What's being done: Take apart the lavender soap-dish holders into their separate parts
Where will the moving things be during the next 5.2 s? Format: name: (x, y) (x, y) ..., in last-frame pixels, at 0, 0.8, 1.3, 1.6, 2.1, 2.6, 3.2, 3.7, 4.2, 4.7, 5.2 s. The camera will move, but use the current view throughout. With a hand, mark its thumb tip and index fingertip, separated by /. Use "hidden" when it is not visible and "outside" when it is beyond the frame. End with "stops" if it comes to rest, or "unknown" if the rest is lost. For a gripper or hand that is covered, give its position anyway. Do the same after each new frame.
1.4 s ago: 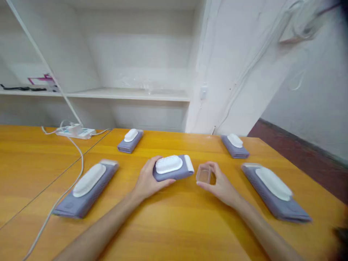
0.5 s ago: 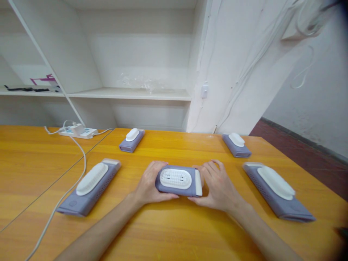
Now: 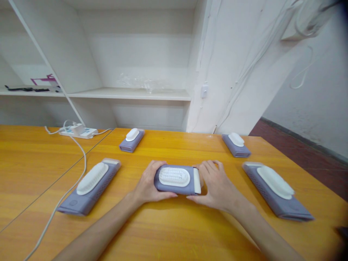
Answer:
lavender holder body: (181, 181) (180, 183) (178, 174) (177, 171) (175, 167) (176, 168) (178, 170) stops
clear plastic cap: hidden hidden (197, 181) (197, 181) (196, 181) (203, 173) (204, 170) (203, 171) (199, 168) stops
small white roller: (197, 181) (198, 184) (197, 173) (200, 175) (198, 178) (203, 172) (203, 170) (201, 169) stops
white oval brush: (175, 176) (174, 178) (172, 172) (171, 170) (169, 165) (171, 166) (172, 167) stops
lavender end cap: (158, 179) (158, 181) (157, 175) (156, 174) (156, 171) (158, 172) (159, 173) stops
left hand: (174, 196)/(166, 163) (174, 196)/(166, 163) (174, 188)/(164, 161) (173, 184)/(162, 159) (173, 180)/(161, 157) (174, 180)/(162, 156) (174, 182)/(163, 157) stops
right hand: (189, 195)/(196, 175) (191, 196)/(197, 179) (199, 169)/(199, 164) (199, 165)/(198, 163) (194, 177)/(195, 165) (197, 176)/(205, 157) (198, 176)/(203, 171) (199, 176)/(203, 173) (197, 177)/(198, 167) (199, 174)/(202, 170) (197, 178)/(198, 167)

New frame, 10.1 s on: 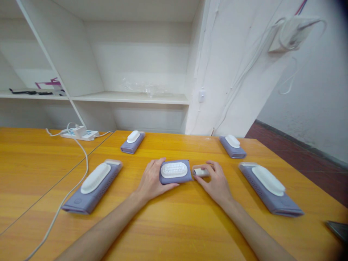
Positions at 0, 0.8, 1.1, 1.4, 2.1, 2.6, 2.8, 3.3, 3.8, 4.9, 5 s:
lavender holder body: (179, 172) (179, 172) (179, 172) (179, 172) (180, 179) (181, 182) (177, 180) (176, 171) (181, 167) (177, 166) (177, 166)
clear plastic cap: (201, 171) (201, 171) (201, 170) (201, 170) (206, 165) stops
small white roller: (201, 173) (201, 173) (201, 171) (200, 170) (206, 161) stops
white oval brush: (174, 170) (174, 170) (174, 170) (174, 170) (175, 172) (178, 174) (174, 171) (173, 163) (177, 157) (183, 158) hidden
lavender end cap: (162, 175) (162, 176) (162, 176) (162, 176) (164, 180) (164, 176) (163, 173) hidden hidden (160, 157) (160, 157)
left hand: (176, 185)/(167, 160) (176, 185)/(167, 160) (175, 184)/(167, 160) (176, 184)/(167, 160) (177, 188)/(170, 166) (176, 186)/(171, 164) (171, 177)/(168, 160) (181, 172)/(169, 150) (187, 162)/(174, 153) (188, 159)/(180, 155) (189, 159)/(182, 155)
right hand: (196, 175)/(201, 170) (197, 175)/(203, 173) (198, 174)/(204, 172) (198, 174)/(201, 165) (185, 190)/(187, 168) (182, 198)/(188, 167) (182, 194)/(184, 169) (181, 181)/(181, 160) (180, 172)/(184, 152) stops

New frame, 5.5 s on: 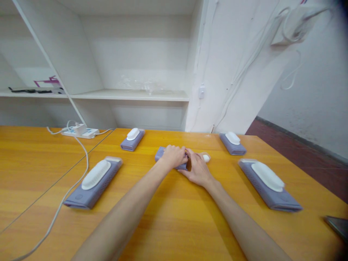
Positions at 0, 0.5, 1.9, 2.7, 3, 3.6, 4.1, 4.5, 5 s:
lavender holder body: (177, 163) (177, 162) (172, 158) (169, 155) (168, 154) (169, 154) (169, 155) (173, 157) (179, 164)
clear plastic cap: (204, 157) (204, 157) (204, 157) hidden hidden hidden (211, 155) (209, 155) (207, 154)
lavender end cap: (159, 154) (159, 154) (160, 155) (157, 155) (157, 154) (157, 154) (158, 155) (160, 157) (164, 160)
left hand: (187, 156)/(182, 153) (184, 155)/(180, 154) (183, 141)/(189, 145) (168, 158)/(163, 147) (167, 158)/(162, 147) (167, 158)/(162, 147) (168, 160)/(164, 147) (169, 166)/(166, 149) (174, 167)/(170, 151)
right hand: (181, 170)/(185, 150) (181, 170)/(184, 152) (185, 162)/(188, 149) (192, 160)/(194, 157) (188, 163)/(191, 159) (189, 162)/(192, 162) (192, 159)/(195, 157) (192, 159)/(195, 148) (179, 175)/(183, 153)

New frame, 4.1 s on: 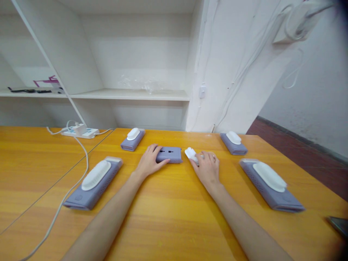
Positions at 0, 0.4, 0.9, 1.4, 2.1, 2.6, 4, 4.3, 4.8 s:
lavender holder body: (170, 154) (174, 157) (180, 164) (181, 162) (176, 144) (182, 145) (156, 140) (153, 142) (165, 147)
lavender end cap: (158, 155) (161, 157) (165, 160) (163, 162) (178, 160) (185, 162) (184, 171) (197, 159) (194, 155)
metal coil spring: hidden hidden hidden hidden hidden hidden (172, 158) (199, 139) (190, 141)
flat lavender push plate: hidden hidden hidden hidden hidden hidden (162, 148) (200, 125) (187, 131)
left hand: (168, 160)/(164, 147) (170, 166)/(166, 149) (174, 167)/(170, 151) (170, 155)/(171, 148) (177, 149)/(176, 147) (183, 152)/(180, 147) (157, 138)/(160, 139) (157, 140)/(155, 143) (167, 148)/(160, 153)
right hand: (193, 159)/(196, 157) (192, 158)/(195, 148) (179, 175)/(184, 153) (182, 172)/(190, 152) (179, 164)/(181, 157) (182, 161)/(182, 159) (183, 170)/(185, 156) (196, 161)/(204, 151) (190, 158)/(197, 153)

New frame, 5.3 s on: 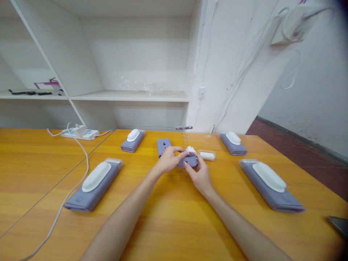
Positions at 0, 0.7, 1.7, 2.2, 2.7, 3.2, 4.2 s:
lavender holder body: (164, 146) (164, 146) (164, 146) (164, 146) (164, 146) (174, 142) hidden
lavender end cap: (188, 161) (181, 165) stops
metal coil spring: (186, 140) (174, 132) (180, 148) (161, 159) (159, 176) (166, 168) (166, 168)
flat lavender push plate: (184, 128) (181, 123) (196, 155) (194, 161) (191, 171) (193, 169) (194, 172)
left hand: (189, 153)/(190, 155) (176, 142)/(173, 142) (174, 140)/(170, 150) (167, 151)/(156, 161) (164, 156)/(153, 158) (174, 147)/(171, 140) unknown
right hand: (185, 163)/(188, 154) (178, 172)/(185, 167) (195, 155)/(195, 153) (194, 156)/(196, 150) (189, 163)/(189, 157) (188, 164)/(187, 160) (193, 152)/(191, 143)

